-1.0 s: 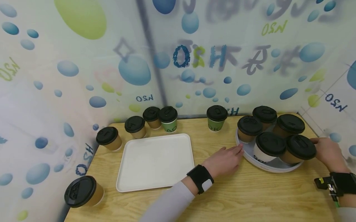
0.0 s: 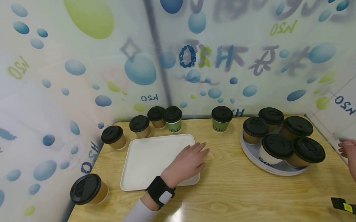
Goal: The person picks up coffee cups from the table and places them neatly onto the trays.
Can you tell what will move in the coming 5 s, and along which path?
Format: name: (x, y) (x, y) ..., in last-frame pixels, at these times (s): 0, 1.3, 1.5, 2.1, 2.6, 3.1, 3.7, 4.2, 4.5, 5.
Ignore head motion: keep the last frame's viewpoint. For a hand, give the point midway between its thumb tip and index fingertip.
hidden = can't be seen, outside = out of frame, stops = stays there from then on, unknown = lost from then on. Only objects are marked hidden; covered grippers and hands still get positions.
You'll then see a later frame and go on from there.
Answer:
green coffee cup with black lid: (221, 119) (221, 119) (221, 119) (221, 119) (221, 118) (221, 118) (216, 119) (198, 128) (192, 132) (187, 137)
left hand: (205, 158) (193, 178) (193, 180) (192, 183) (191, 185) stops
right hand: (342, 139) (223, 132) (221, 123) (220, 114) (221, 115) (221, 115) (216, 117) (198, 126) (191, 129) (186, 133)

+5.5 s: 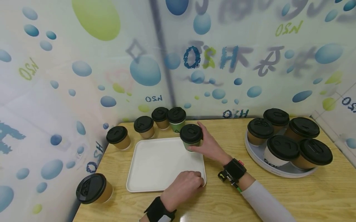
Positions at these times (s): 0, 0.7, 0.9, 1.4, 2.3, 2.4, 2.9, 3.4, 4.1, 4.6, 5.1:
green coffee cup with black lid: (177, 120) (177, 120) (177, 120) (177, 120) (177, 120) (177, 120) (177, 119) (177, 120) (175, 120) (171, 125) (168, 134)
left hand: (196, 187) (198, 186) (198, 187) (183, 169) (169, 125) (169, 125) (172, 121) (173, 119) (171, 119) (168, 124) (165, 133)
right hand: (191, 134) (202, 160) (203, 161) stops

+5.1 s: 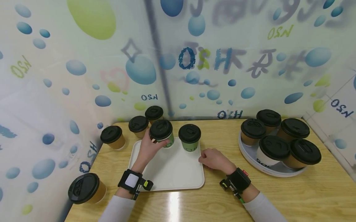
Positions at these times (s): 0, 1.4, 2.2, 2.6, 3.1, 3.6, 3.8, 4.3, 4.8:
green coffee cup with black lid: (163, 134) (169, 139) stops
left hand: (159, 133) (163, 139) (153, 138) (139, 127) (137, 117) (137, 120) (137, 121) (135, 121) (134, 125)

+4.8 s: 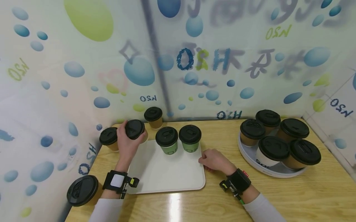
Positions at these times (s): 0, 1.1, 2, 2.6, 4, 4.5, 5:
brown coffee cup with black lid: (136, 132) (145, 144) stops
left hand: (133, 127) (142, 140) (146, 142) (145, 143) (146, 113) (150, 109) (153, 112)

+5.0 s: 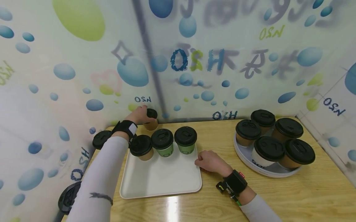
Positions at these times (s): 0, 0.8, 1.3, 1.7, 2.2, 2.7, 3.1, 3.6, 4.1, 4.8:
brown coffee cup with black lid: (150, 119) (149, 119) (145, 114) (145, 107) (148, 111) (155, 124) (167, 143) (181, 163) (185, 169) (186, 169)
left hand: (148, 114) (147, 112) (144, 106) (144, 100) (147, 104) (155, 120) (168, 141) (183, 163) (185, 169) (184, 168)

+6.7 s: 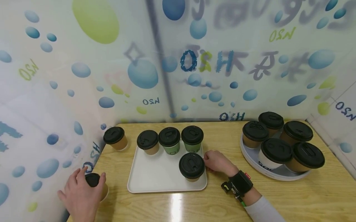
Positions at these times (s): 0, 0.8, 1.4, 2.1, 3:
brown coffee cup with black lid: (94, 186) (108, 174) (107, 174) (137, 164) (164, 167)
left hand: (90, 172) (106, 162) (102, 168) (133, 160) (163, 165)

